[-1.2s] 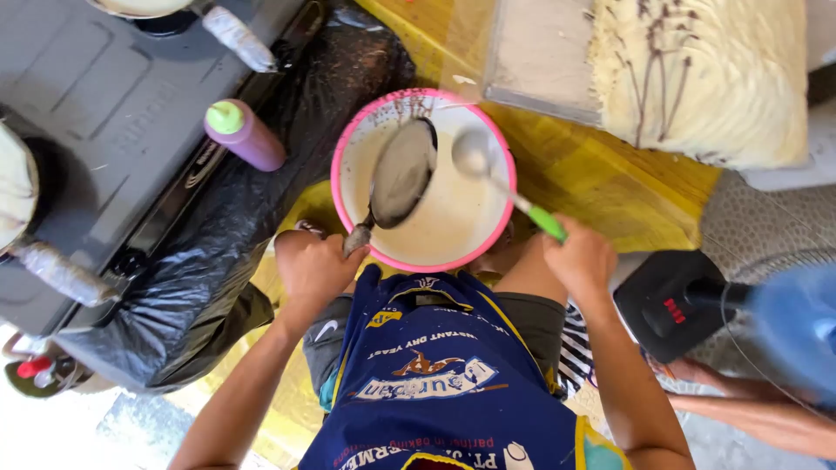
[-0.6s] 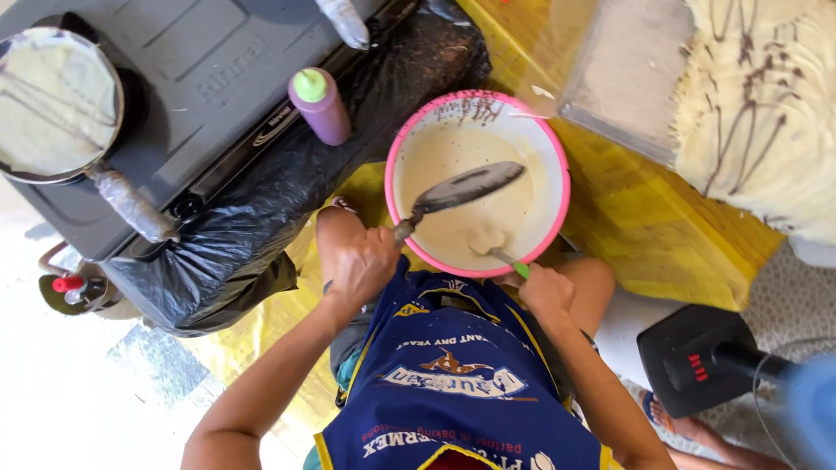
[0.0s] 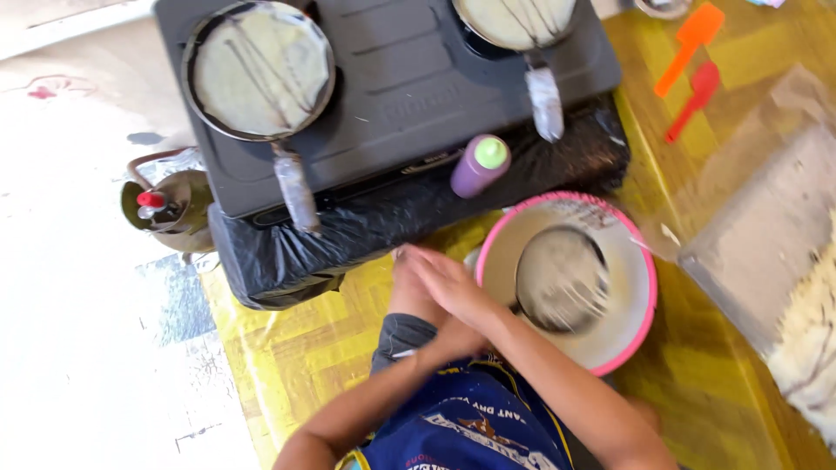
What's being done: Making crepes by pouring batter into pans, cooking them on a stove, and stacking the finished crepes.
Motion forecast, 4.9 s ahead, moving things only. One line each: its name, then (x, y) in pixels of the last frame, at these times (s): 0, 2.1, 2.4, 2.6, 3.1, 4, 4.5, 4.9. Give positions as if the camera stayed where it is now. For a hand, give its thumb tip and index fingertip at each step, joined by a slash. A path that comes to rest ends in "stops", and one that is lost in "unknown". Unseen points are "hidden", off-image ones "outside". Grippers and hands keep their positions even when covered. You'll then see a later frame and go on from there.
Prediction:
small frying pan with wrapped handle: (563, 279) hidden (259, 95) stops
small frying pan with wrapped handle: (259, 70) outside outside outside (542, 146) (483, 263) (573, 323) (547, 281)
purple squeeze bottle with green cap: (479, 166) (479, 166) (479, 166) (479, 166) (517, 213) (598, 313) (624, 405) (673, 359)
right hand: (416, 255)/(407, 246) outside outside outside (570, 306)/(529, 308) (576, 328)/(598, 293) (608, 426)/(628, 410) (644, 346)/(683, 334)

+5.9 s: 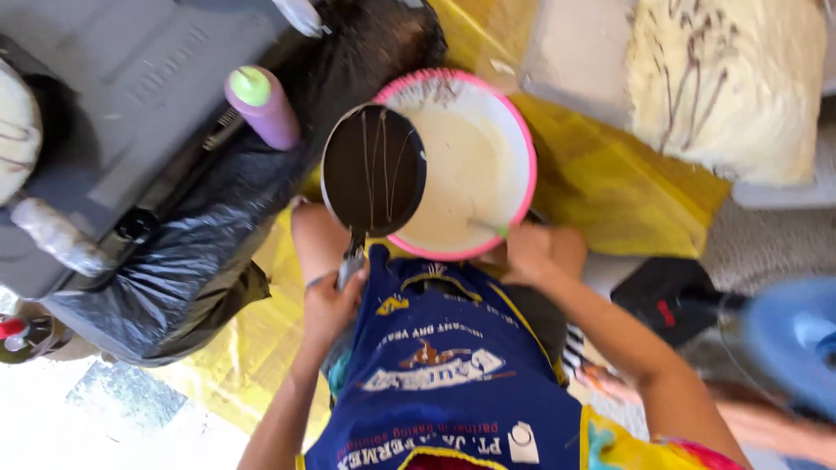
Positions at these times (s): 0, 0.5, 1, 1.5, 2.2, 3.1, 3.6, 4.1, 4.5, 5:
small frying pan with wrapped handle: (374, 170) (413, 168) (400, 137) (407, 119) (466, 172) (458, 154) (448, 174) (423, 159) (423, 152) outside
small frying pan with wrapped handle: (299, 16) (299, 16) (299, 16) (299, 16) (299, 16) (299, 16) (299, 16) (299, 16) outside outside
ladle with green handle: (496, 230) (529, 210) (497, 164) (497, 135) (508, 165) (506, 232) (494, 240) (506, 245) stops
left hand: (363, 271)/(351, 297) (373, 240)/(346, 250) (369, 213)/(367, 236) (396, 231)/(405, 248) (424, 230)/(411, 251) (394, 228)/(363, 242) (370, 243)/(371, 248) (361, 229)/(366, 238) (404, 229)/(400, 249) outside/(286, 9)
right hand: (505, 255)/(512, 243) (583, 241)/(577, 219) (558, 216)/(550, 187) (567, 198)/(558, 169) (544, 224)/(549, 197) (532, 257)/(530, 246) (518, 254)/(511, 248) (411, 66)/(410, 50) outside outside/(528, 16)

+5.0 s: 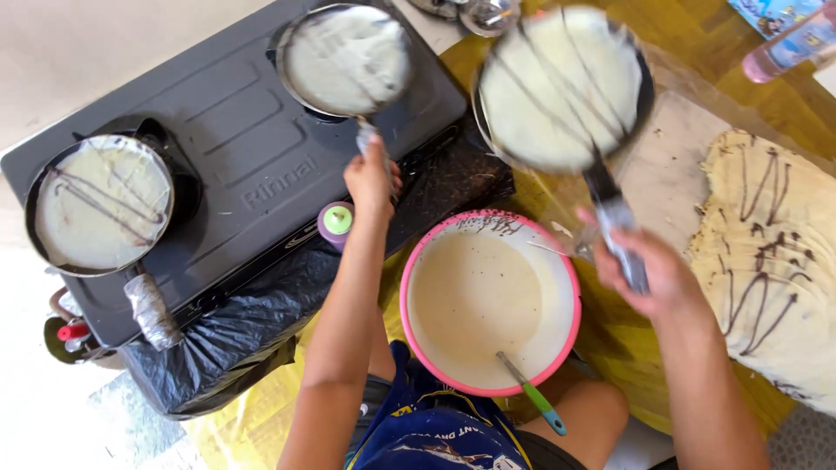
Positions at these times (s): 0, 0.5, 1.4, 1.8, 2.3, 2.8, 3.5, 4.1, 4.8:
small frying pan with wrapped handle: (562, 89) (795, 235) outside (412, 262) (193, 328) (429, 374) (393, 340) (219, 314) (466, 363)
ladle with green handle: (528, 389) (528, 389) (528, 389) (528, 389) (528, 389) (528, 389) (528, 389) (538, 378) (553, 361)
purple squeeze bottle with green cap: (336, 223) (336, 223) (336, 223) (340, 224) (344, 225) (506, 357) (532, 324) (343, 235) (343, 235)
left hand: (373, 140)/(384, 157) (384, 168)/(414, 188) (489, 359)/(490, 362) (477, 372)/(456, 328) (275, 421)/(275, 432) (417, 412)/(407, 424) (397, 404)/(390, 417) (302, 437)/(305, 433) (404, 373)/(378, 388)
right hand: (615, 230)/(588, 236) (707, 345)/(693, 337) outside (475, 318)/(445, 330) (321, 252)/(358, 213) (493, 379)/(510, 334) (500, 330)/(543, 282) (354, 284)/(385, 233) (598, 389)/(597, 384)

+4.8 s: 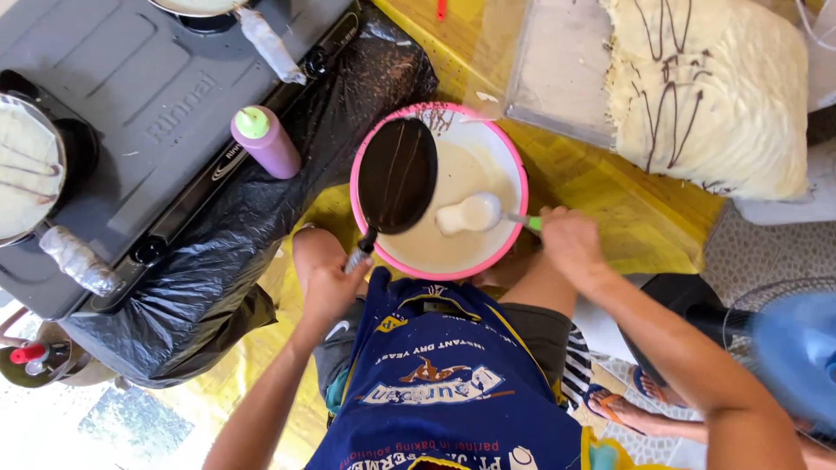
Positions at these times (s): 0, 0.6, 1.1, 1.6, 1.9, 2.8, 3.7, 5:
small frying pan with wrapped handle: (23, 170) (23, 170) (23, 170) (23, 170) (23, 170) (23, 170) (23, 170) (334, 64)
small frying pan with wrapped handle: (397, 175) (419, 162) (394, 149) (441, 135) (452, 191) (451, 177) (423, 184) outside
ladle with green handle: (507, 217) (491, 192) (483, 145) (480, 179) (493, 179) (547, 174) (486, 255) (508, 263)
left hand: (369, 261)/(349, 284) (382, 227)/(379, 248) (364, 235)/(380, 256) (413, 219)/(421, 244) (423, 236)/(413, 257) (413, 256)/(403, 271) (361, 263)/(359, 265) (68, 240)/(105, 248)
right hand: (550, 227)/(550, 224) (556, 238)/(555, 216) (553, 201)/(546, 173) (547, 229)/(538, 202) (543, 233)/(546, 204) (586, 236)/(595, 211) (493, 273)/(503, 251) (422, 189)/(393, 180)

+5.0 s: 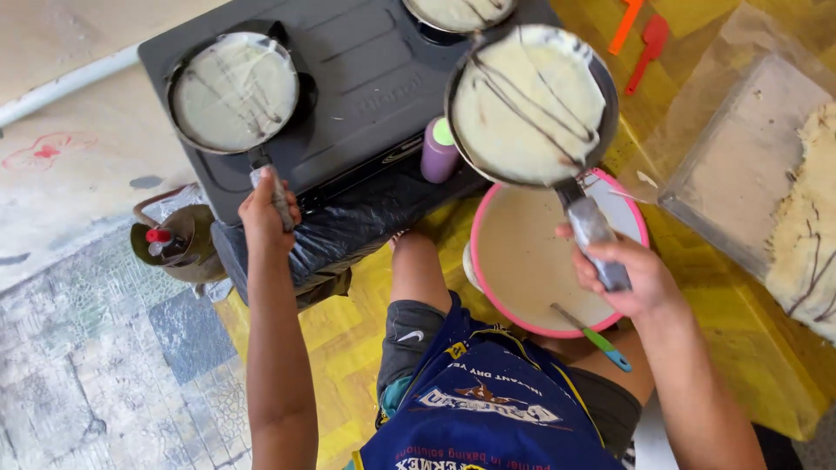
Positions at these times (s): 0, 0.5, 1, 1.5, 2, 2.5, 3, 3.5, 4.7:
small frying pan with wrapped handle: (532, 107) outside outside outside (537, 106) (306, 180) (486, 226) (551, 249) (371, 163)
small frying pan with wrapped handle: (235, 93) (251, 104) stops
purple squeeze bottle with green cap: (439, 149) (439, 149) (439, 149) (439, 149) (439, 149) (440, 148) (544, 281) (636, 277) hidden
right hand: (592, 251)/(561, 231) (833, 290)/outside outside outside (594, 257)/(555, 250) (412, 179)/(465, 137) (538, 306)/(549, 257) (623, 309)/(642, 271) (628, 66)/(658, 52)

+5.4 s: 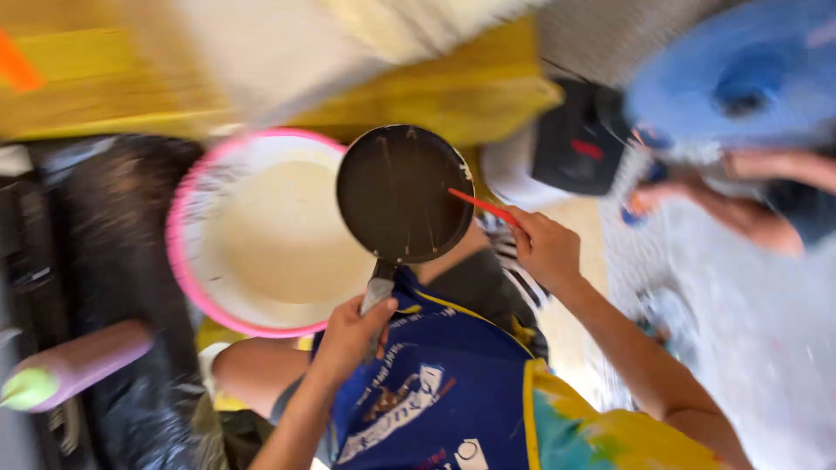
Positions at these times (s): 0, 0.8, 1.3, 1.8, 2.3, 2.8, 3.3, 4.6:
small frying pan with wrapped handle: (405, 195) (545, 228) (193, 301) (195, 368) (242, 318) (246, 285) (212, 293) (304, 251)
ladle with green handle: (395, 250) (395, 250) (395, 250) (395, 250) (357, 225) (341, 257) (269, 262) (328, 220)
red spatula: (486, 209) (579, 191) (320, 145) (131, 110) stops
left hand: (394, 303)/(386, 321) (491, 304)/(484, 325) (305, 428)/(304, 445) (293, 441)/(298, 461) (303, 391)/(310, 415) (287, 354)/(293, 378) (261, 365)/(283, 373) (334, 342)/(339, 353)
right hand: (514, 229)/(507, 210) (575, 251)/(571, 244) (338, 183)/(326, 155) (300, 241)/(290, 218) (403, 203)/(401, 202) (427, 243)/(403, 220) (385, 240)/(351, 231) (419, 230)/(404, 202)

